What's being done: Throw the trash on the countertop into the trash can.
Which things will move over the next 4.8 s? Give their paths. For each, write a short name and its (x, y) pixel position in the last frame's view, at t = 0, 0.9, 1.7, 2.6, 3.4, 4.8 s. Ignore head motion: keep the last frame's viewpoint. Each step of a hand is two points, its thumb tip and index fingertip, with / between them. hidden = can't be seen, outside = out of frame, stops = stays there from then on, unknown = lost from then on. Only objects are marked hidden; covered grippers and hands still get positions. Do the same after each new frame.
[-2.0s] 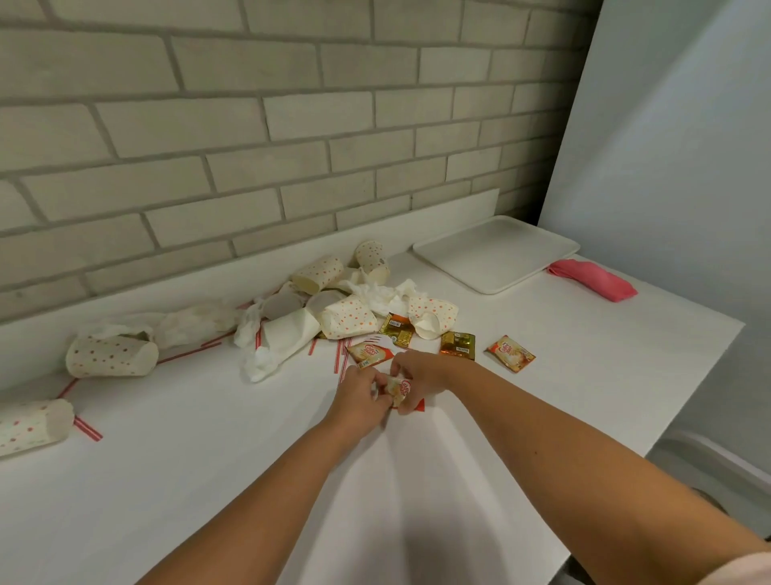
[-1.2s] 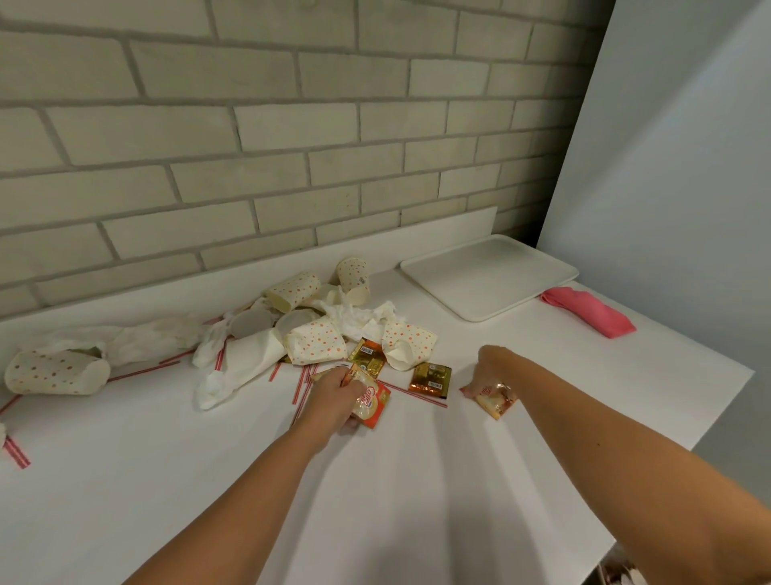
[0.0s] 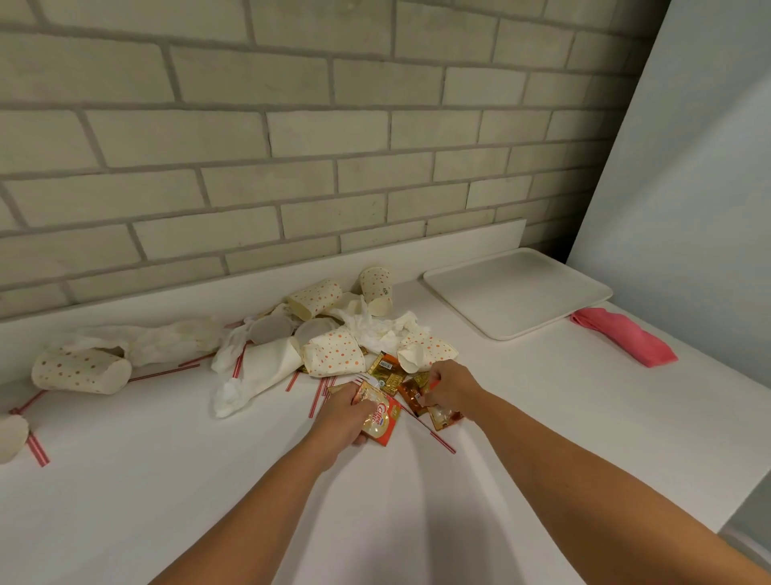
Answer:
orange creamer packets: (379, 416) (374, 381) (346, 383) (522, 467) outside outside
crushed polka-dot paper cup: (425, 351) (425, 351) (439, 366) (595, 470) outside outside
left hand: (374, 402)/(376, 392) (382, 378)/(386, 372) (347, 379)/(342, 366) (523, 466)/(517, 440) outside outside
right hand: (422, 401)/(434, 387) (364, 344)/(373, 363) (428, 379)/(455, 346) (617, 454)/(611, 461) outside outside

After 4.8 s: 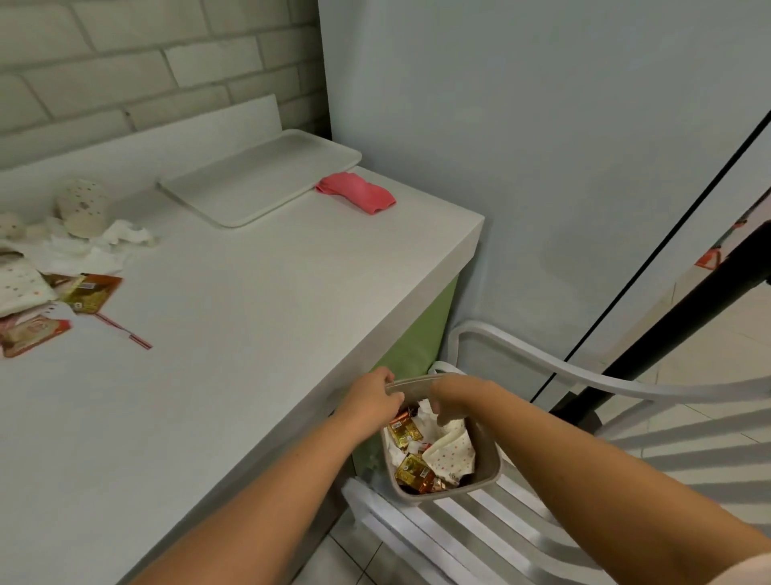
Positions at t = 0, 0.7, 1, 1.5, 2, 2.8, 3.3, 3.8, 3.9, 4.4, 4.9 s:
white plastic fork: hidden hidden hidden (64, 316) (65, 321) outside outside outside outside outside outside
red stirrer straw: (124, 330) (124, 330) (124, 330) (132, 337) (141, 344) (67, 349) outside outside outside outside outside
orange creamer packet: (34, 334) (34, 334) (34, 334) (34, 334) (34, 334) (34, 334) (34, 334) (34, 334) (34, 334) (54, 331) (78, 316)
gold coffee sachet: (92, 292) (92, 292) (92, 292) (92, 292) (92, 292) (92, 292) (92, 292) (92, 292) (92, 292) (71, 290) (80, 290)
left hand: (401, 391)/(396, 378) (155, 338)/(151, 329) (24, 362)/(26, 355) outside (3, 319)/outside outside outside outside outside outside outside
right hand: (440, 421)/(439, 408) (191, 335)/(209, 328) (100, 337)/(126, 316) (117, 337)/(121, 325) (123, 335)/(113, 333) (49, 330)/(39, 329) outside outside outside (60, 311)/(78, 311) (96, 308)/(83, 291)

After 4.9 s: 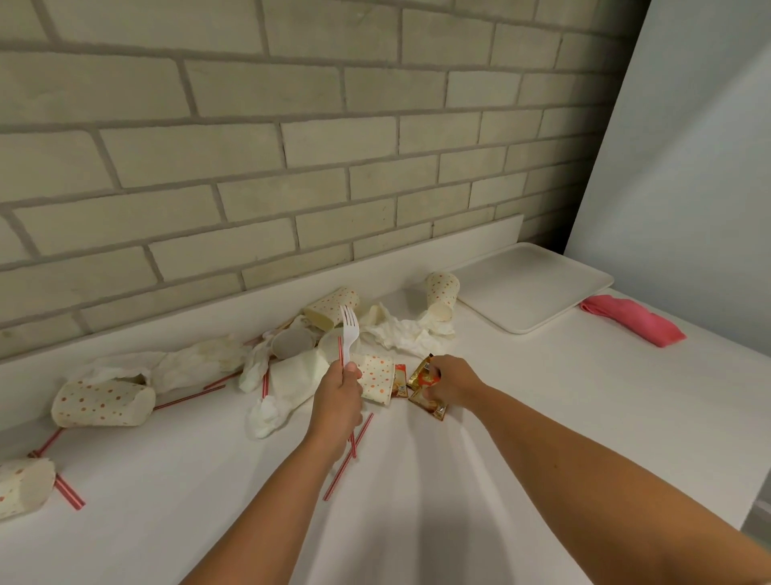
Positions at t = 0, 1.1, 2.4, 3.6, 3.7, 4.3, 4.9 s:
white plastic fork: (349, 337) outside outside outside outside hidden hidden
red stirrer straw: (352, 439) outside hidden hidden hidden hidden hidden
orange creamer packet: (429, 402) outside outside outside outside hidden hidden
gold coffee sachet: (424, 375) outside hidden outside outside hidden hidden
red stirrer straws: (341, 353) outside outside hidden hidden hidden hidden
red stirrer straw: (348, 456) (348, 456) (348, 456) (348, 456) (348, 456) (348, 456) (366, 438)
left hand: (349, 362)/(363, 374) outside outside outside outside (451, 420)/(453, 417) (350, 450)/(342, 447)
right hand: (429, 394)/(438, 380) outside outside outside outside (592, 473)/(580, 465) (425, 434)/(425, 437)

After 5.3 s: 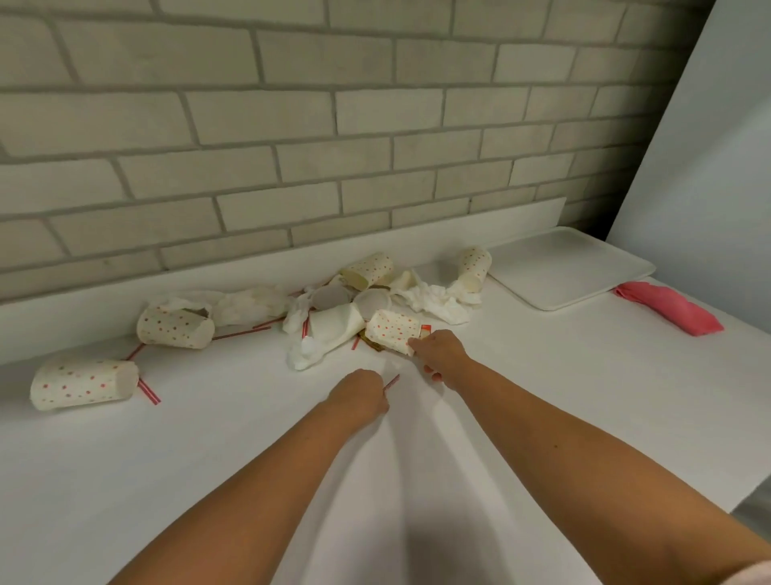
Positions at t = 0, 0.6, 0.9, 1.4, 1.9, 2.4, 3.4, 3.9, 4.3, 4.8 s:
red stirrer straw: (390, 384) (303, 314) (277, 311) (233, 312) (229, 314) (263, 294) (619, 359) (764, 441) (767, 469) (742, 506)
polka-dot paper cup: (394, 330) (357, 296) (323, 313) (278, 313) (275, 317) (309, 299) (675, 393) outside outside outside
plain white paper cup: (336, 326) (336, 326) (334, 326) (331, 328) (330, 329) (371, 316) (739, 427) outside outside outside
left hand: (379, 398)/(371, 404) (304, 325)/(318, 324) (306, 285)/(290, 307) (264, 301)/(260, 307) (261, 303)/(259, 314) (295, 289)/(296, 302) (668, 380)/(661, 393) outside outside outside
right hand: (410, 341)/(420, 352) (385, 298)/(398, 305) (344, 307)/(355, 314) (323, 320)/(338, 288) (323, 332)/(320, 308) (366, 309)/(362, 295) (767, 408)/(735, 391) outside outside outside

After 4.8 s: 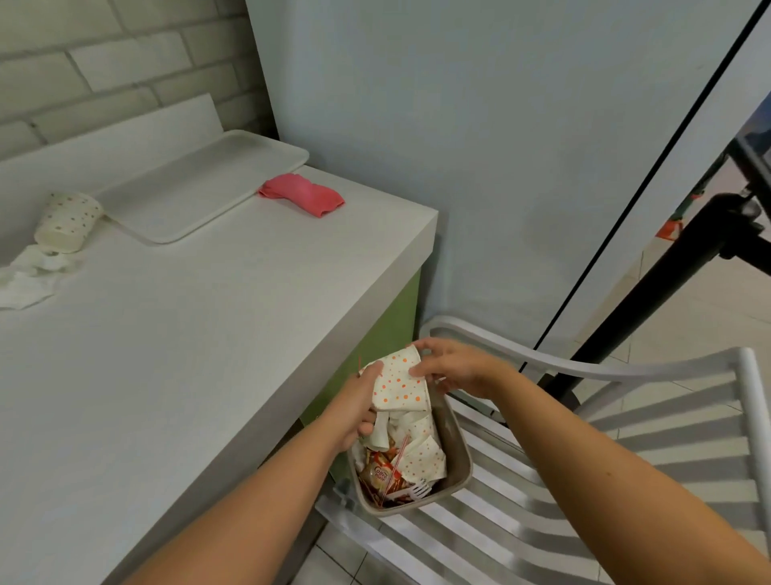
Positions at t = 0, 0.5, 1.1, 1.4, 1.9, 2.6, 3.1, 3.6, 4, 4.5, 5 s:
red stirrer straw: (341, 361) (352, 386) (352, 394) (369, 394) hidden hidden hidden hidden hidden hidden hidden
polka-dot paper cup: (399, 380) (406, 408) (409, 421) (409, 421) (409, 421) (409, 421) (409, 421) hidden hidden hidden hidden
left hand: (380, 362)/(385, 383) (352, 399)/(361, 401) (350, 406)/(361, 413) (367, 403)/(379, 406) (366, 410)/(358, 397) (266, 351)/(284, 348) outside outside outside outside outside
right hand: (411, 376)/(405, 357) (411, 376)/(391, 350) (378, 368)/(375, 369) (372, 389)/(370, 390) (437, 428)/(435, 433) (335, 375)/(349, 371) (37, 399)/(54, 364) outside outside outside outside

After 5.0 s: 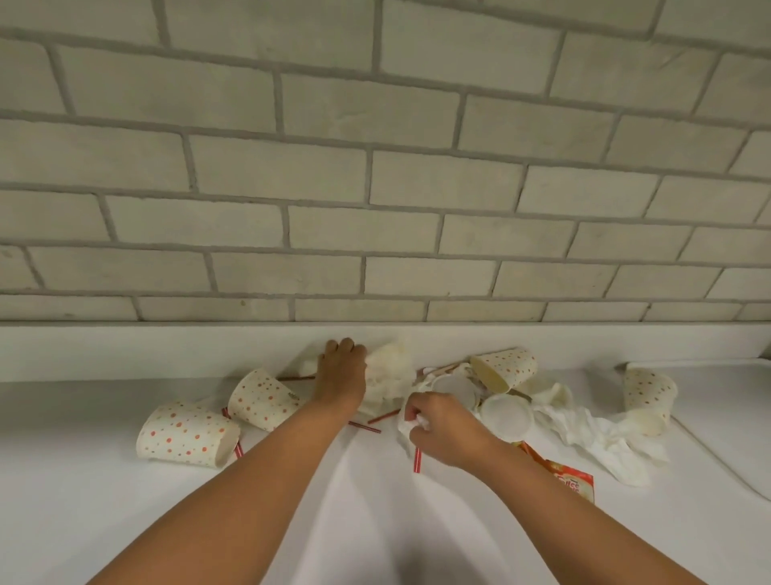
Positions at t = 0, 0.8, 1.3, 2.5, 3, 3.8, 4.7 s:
large crumpled napkin: (383, 372) (295, 307) (195, 315) (102, 336) (124, 335) (297, 358) outside
small crumpled white napkin: (412, 421) (307, 357) (245, 349) (167, 367) (182, 369) (335, 413) outside
red stirrer straw: (364, 426) (364, 426) (324, 415) (243, 446) (341, 486) (556, 575) outside
red striped stirrer straw: (239, 449) (239, 449) (239, 449) (239, 460) (263, 447) (448, 476) outside
left hand: (358, 357)/(362, 346) (298, 326)/(312, 329) (214, 307)/(227, 344) (139, 333)/(142, 366) (155, 336)/(164, 371) (320, 360)/(341, 400) outside
right hand: (414, 421)/(404, 414) (293, 355)/(287, 349) (329, 418)/(330, 400) (249, 474)/(256, 448) (301, 477)/(296, 461) (492, 505)/(475, 518) outside

